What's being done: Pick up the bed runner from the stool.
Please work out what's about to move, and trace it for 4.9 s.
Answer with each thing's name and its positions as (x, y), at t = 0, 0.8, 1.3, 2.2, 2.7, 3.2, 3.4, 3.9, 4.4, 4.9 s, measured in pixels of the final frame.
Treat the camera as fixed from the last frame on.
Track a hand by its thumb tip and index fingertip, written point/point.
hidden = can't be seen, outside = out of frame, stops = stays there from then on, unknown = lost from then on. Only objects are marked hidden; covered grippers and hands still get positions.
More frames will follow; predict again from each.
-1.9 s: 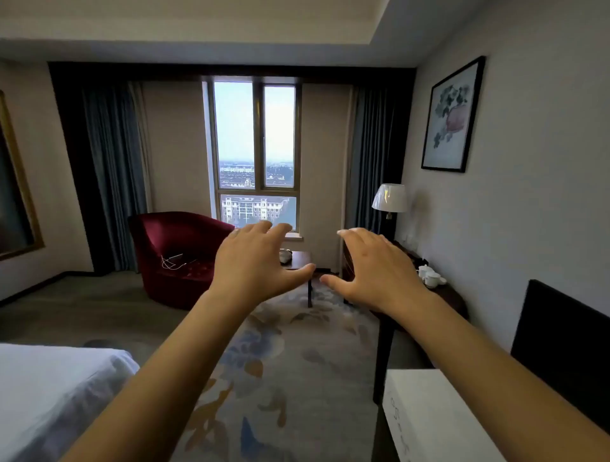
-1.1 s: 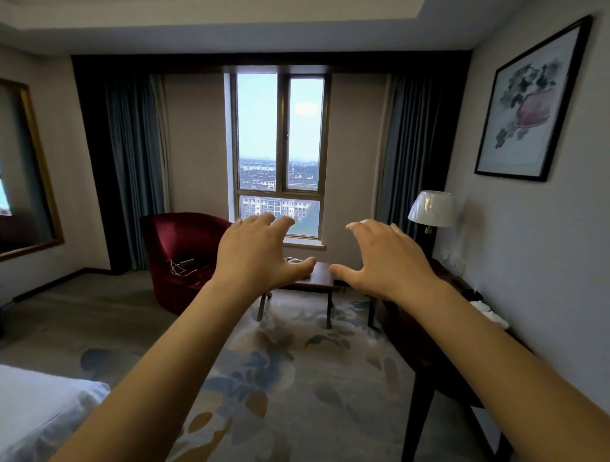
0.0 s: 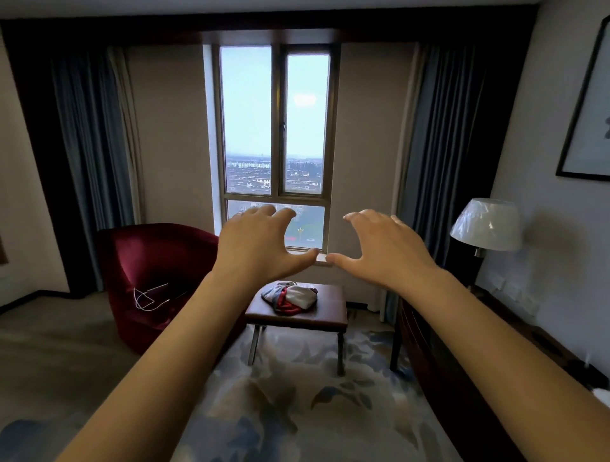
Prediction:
left hand: (318, 247)/(296, 208) (308, 199)/(298, 183) (302, 191)/(295, 179) (311, 186)/(304, 177) (308, 180)/(302, 173) (309, 179)/(304, 173) (309, 180)/(303, 175) (300, 206)/(294, 201) (293, 243)/(288, 239) (294, 275)/(289, 273)
right hand: (322, 254)/(343, 211) (312, 206)/(322, 187) (309, 193)/(317, 181) (314, 186)/(319, 178) (310, 182)/(315, 173) (311, 180)/(315, 173) (310, 181)/(314, 174) (303, 206)/(306, 199) (297, 244)/(299, 239) (296, 276)/(297, 272)

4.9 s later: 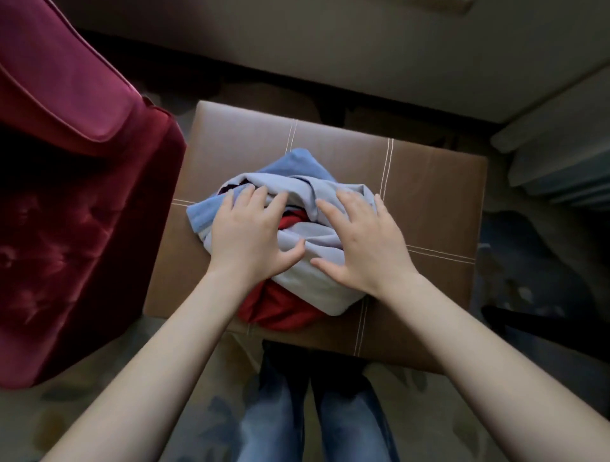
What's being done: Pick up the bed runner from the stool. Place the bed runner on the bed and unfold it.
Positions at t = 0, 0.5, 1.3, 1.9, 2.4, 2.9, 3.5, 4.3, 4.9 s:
left hand: (304, 238)/(282, 200) (287, 275)/(293, 212) (280, 241)/(282, 225) (336, 104)/outside unknown
right hand: (311, 258)/(321, 199) (321, 277)/(310, 204) (325, 233)/(319, 218) (441, 130)/(428, 88) unknown

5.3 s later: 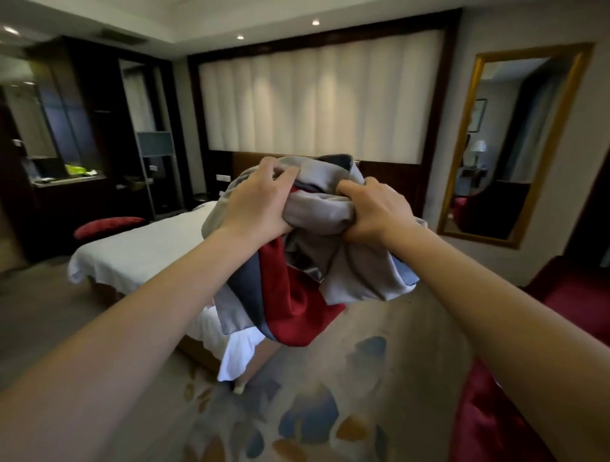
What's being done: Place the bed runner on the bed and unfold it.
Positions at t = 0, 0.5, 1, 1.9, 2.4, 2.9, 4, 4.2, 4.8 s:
grey, blue and red bed runner: (307, 243) (194, 228) (156, 207) (102, 176) (97, 179) (100, 164) (125, 159) (135, 159) (154, 157)
left hand: (299, 211)/(294, 173) (183, 206)/(173, 168) (138, 191)/(130, 158) (88, 163)/(81, 136) (83, 167)/(77, 142) (90, 152)/(85, 131) (119, 148)/(119, 134) (130, 150)/(130, 137) (151, 152)/(151, 141)
right hand: (340, 230)/(338, 201) (221, 214)/(217, 191) (177, 191)/(171, 173) (121, 168)/(118, 152) (112, 169)/(109, 155) (114, 156)/(112, 144) (136, 153)/(135, 144) (144, 153)/(144, 146) (161, 155)/(162, 148)

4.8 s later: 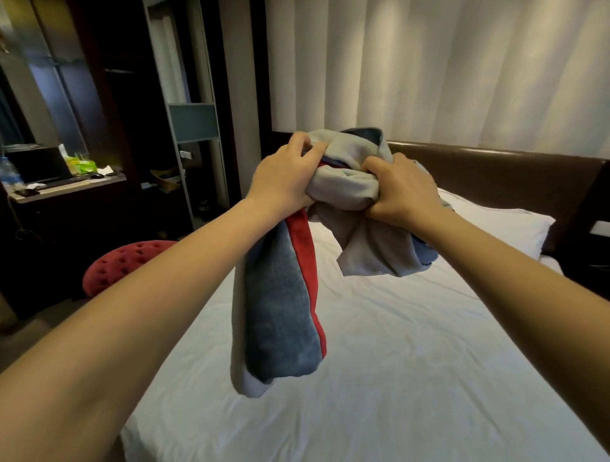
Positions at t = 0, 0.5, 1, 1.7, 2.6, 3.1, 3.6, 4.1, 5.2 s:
grey, blue and red bed runner: (329, 210) (323, 224) (335, 309) (343, 400) (344, 410) (333, 392) (329, 389) (310, 369) (315, 377)
left hand: (319, 192)/(321, 144) (315, 214)/(323, 182) (323, 308)/(334, 277) (334, 417)/(347, 381) (336, 429)/(343, 395) (301, 394)/(299, 373) (287, 370)/(293, 367) (272, 337)/(276, 339) (311, 437)/(317, 423)
right hand: (362, 205)/(363, 176) (348, 227)/(350, 208) (351, 314)/(356, 298) (362, 423)/(368, 410) (361, 444)/(367, 418) (333, 408)/(341, 390) (305, 393)/(312, 372) (292, 355)/(294, 350) (335, 429)/(331, 425)

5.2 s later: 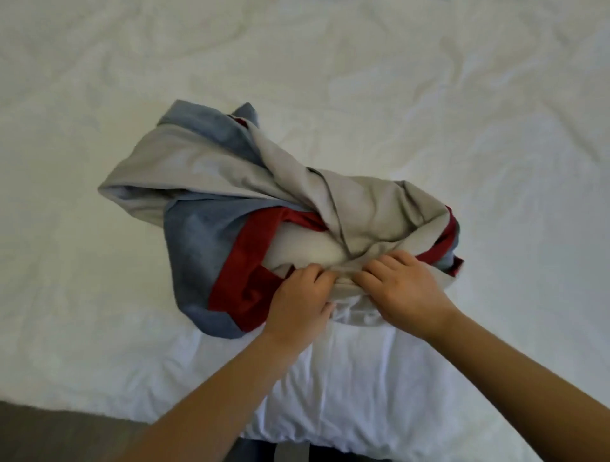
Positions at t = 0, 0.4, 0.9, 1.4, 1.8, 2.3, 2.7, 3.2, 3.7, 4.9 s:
grey, blue and red bed runner: (300, 205) (357, 214) (416, 231) (409, 227) (394, 240) (368, 256) (379, 261) (373, 240) (430, 246) (493, 258)
left hand: (331, 307)/(333, 281) (490, 300)/(499, 280) outside (532, 243)/(530, 243) (480, 298)/(488, 305) (413, 373)/(420, 386) (485, 349)/(465, 340) (474, 283)/(479, 259) (513, 260)/(514, 259) (552, 264)/(567, 257)
right hand: (373, 284)/(362, 279) (544, 292)/(532, 287) outside (592, 282)/(585, 276) (552, 354)/(546, 331) (479, 457)/(476, 414) (496, 387)/(493, 375) (497, 287)/(507, 259) (541, 278)/(550, 278) (567, 290)/(572, 266)

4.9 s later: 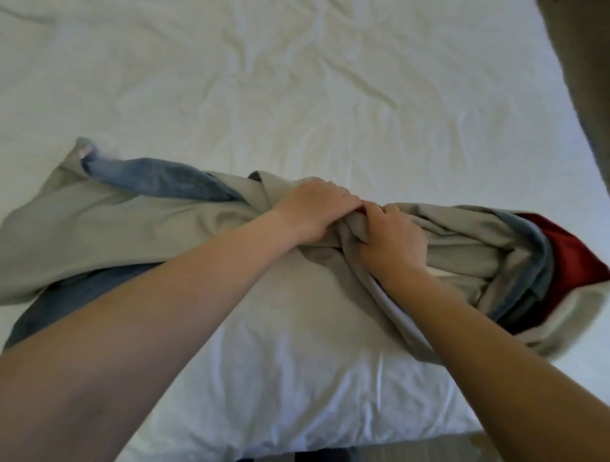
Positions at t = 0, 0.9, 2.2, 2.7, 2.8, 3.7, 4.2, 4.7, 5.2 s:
grey, blue and red bed runner: (286, 224) (207, 240) (277, 244) (272, 243) (269, 245) (271, 250) (267, 256) stops
left hand: (336, 214)/(357, 203) (177, 226)/(179, 228) (240, 194)/(259, 186) (269, 192)/(265, 201) (266, 194)/(263, 199) (245, 178)/(244, 167) (233, 212)/(242, 189) (183, 220)/(199, 183) (197, 207)/(202, 188)
right hand: (358, 236)/(365, 211) (191, 270)/(201, 257) (457, 202)/(449, 198) (298, 210)/(297, 212) (307, 208)/(302, 211) (308, 189)/(306, 179) (293, 174)/(300, 173) (370, 155)/(369, 159) (303, 200)/(300, 196)

